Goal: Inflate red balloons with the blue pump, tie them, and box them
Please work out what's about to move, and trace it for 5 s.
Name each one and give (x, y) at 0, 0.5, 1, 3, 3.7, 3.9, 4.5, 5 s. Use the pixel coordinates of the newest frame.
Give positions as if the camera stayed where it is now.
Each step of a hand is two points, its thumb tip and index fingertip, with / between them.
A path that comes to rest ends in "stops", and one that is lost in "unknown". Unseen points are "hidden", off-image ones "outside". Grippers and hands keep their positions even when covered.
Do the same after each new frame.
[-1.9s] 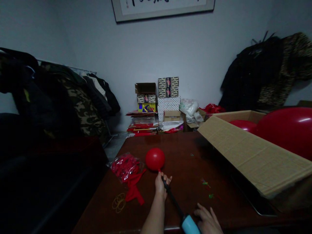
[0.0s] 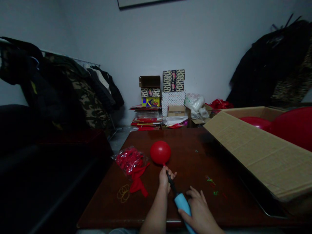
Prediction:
blue hand pump with black nozzle: (182, 203) (181, 200) (200, 227) (197, 226) (178, 195) (178, 195) (199, 228) (196, 225)
right hand: (182, 209)/(185, 203) (182, 211)/(185, 202) (209, 233)/(204, 233) (203, 233)/(200, 228) (177, 199)/(181, 195) (176, 197)/(180, 192) outside/(202, 233) outside/(200, 232)

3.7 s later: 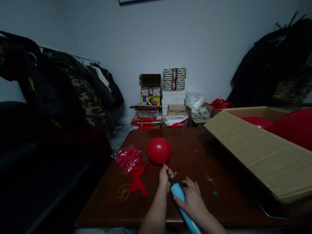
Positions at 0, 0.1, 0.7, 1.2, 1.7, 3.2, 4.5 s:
blue hand pump with black nozzle: (178, 194) (178, 194) (199, 228) (196, 226) (181, 198) (196, 227) (193, 214)
right hand: (177, 199)/(181, 195) (176, 196)/(180, 192) outside/(202, 233) outside/(200, 232) (180, 202)/(183, 197) (203, 231)/(199, 231) outside/(200, 221)

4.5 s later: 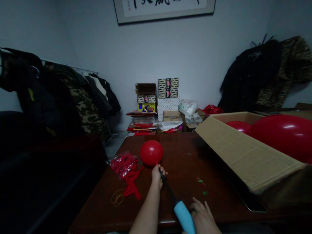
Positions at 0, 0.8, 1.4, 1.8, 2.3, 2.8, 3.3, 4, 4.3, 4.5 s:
blue hand pump with black nozzle: (182, 211) (176, 196) (188, 222) (197, 233) (183, 214) (175, 204) (198, 232) (187, 213) (177, 199) (174, 195)
left hand: (159, 163)/(159, 166) (163, 170)/(164, 173) (162, 172)/(163, 175) (164, 174)/(164, 177) (163, 174)/(164, 177) (164, 172)/(165, 177) (166, 167)/(167, 172) (164, 166)/(165, 170) (163, 169)/(164, 173) (162, 170)/(163, 172)
right hand: outside/(188, 218) (176, 204)/(179, 188) outside/(195, 229) outside (184, 226)/(186, 211) (174, 212)/(178, 203) outside (190, 226)/(192, 217) (177, 205)/(180, 199) (173, 197)/(176, 191)

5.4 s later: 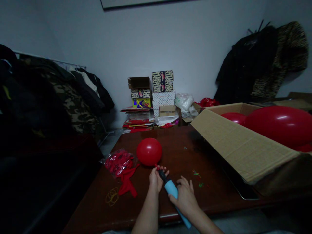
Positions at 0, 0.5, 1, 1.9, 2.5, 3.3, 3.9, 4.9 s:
red balloon: (149, 152) (155, 150) (152, 152) (151, 152) (149, 149) (156, 148) (151, 146) (158, 148)
blue hand pump with black nozzle: (172, 191) (172, 192) (194, 222) (171, 194) (190, 214) (173, 187) (185, 206) (175, 193)
left hand: (159, 166)/(159, 167) (159, 164)/(161, 167) (157, 165)/(159, 169) (157, 165)/(159, 170) (156, 159)/(157, 163) (160, 159)/(161, 162) (155, 155)/(156, 158) (161, 162)/(162, 166)
right hand: (172, 195)/(175, 192) (172, 196)/(175, 191) outside/(198, 226) (170, 198)/(173, 192) (194, 232)/(196, 221) (172, 187)/(175, 182) (188, 218)/(191, 209) (174, 196)/(179, 187)

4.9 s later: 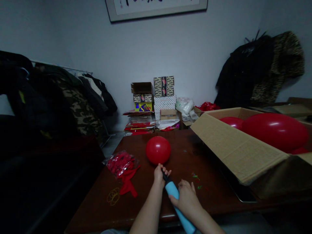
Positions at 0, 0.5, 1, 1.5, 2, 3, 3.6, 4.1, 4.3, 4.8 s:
red balloon: (158, 150) (156, 150) (156, 150) (158, 150) (148, 147) (152, 150) (154, 151) (155, 150) (152, 149) (159, 150)
blue hand pump with black nozzle: (173, 192) (191, 216) (181, 201) (173, 193) (184, 205) (175, 200) (174, 195) (186, 207) (182, 202) (170, 191)
left hand: (160, 163)/(162, 167) (160, 164)/(161, 167) (161, 164)/(162, 167) (160, 163)/(162, 167) (154, 154)/(155, 157) unknown
right hand: (172, 195)/(177, 187) (195, 232)/(196, 219) (182, 205)/(185, 198) (171, 196)/(175, 192) (187, 223)/(188, 204) (175, 205)/(177, 195) (175, 200)/(178, 193) (188, 216)/(191, 207) (184, 209)/(186, 200) (169, 193)/(173, 187)

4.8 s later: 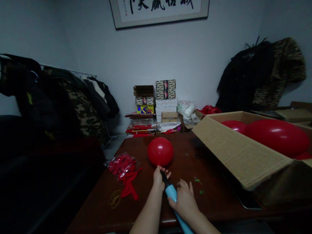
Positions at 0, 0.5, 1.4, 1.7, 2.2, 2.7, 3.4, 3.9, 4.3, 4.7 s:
red balloon: (160, 152) (151, 152) (154, 153) (159, 152) (152, 149) (151, 153) (157, 150) (153, 151) stops
blue hand pump with black nozzle: (172, 194) (184, 210) (173, 196) (173, 196) (184, 208) (189, 215) (171, 189) (180, 203) (189, 211) (177, 193)
right hand: (171, 196)/(175, 190) (185, 219)/(188, 207) (171, 196)/(175, 191) (171, 196)/(175, 193) (184, 218)/(188, 208) (190, 227)/(193, 215) (170, 191)/(174, 184) (180, 209)/(184, 200) (190, 217)/(193, 208) (176, 193)/(180, 188)

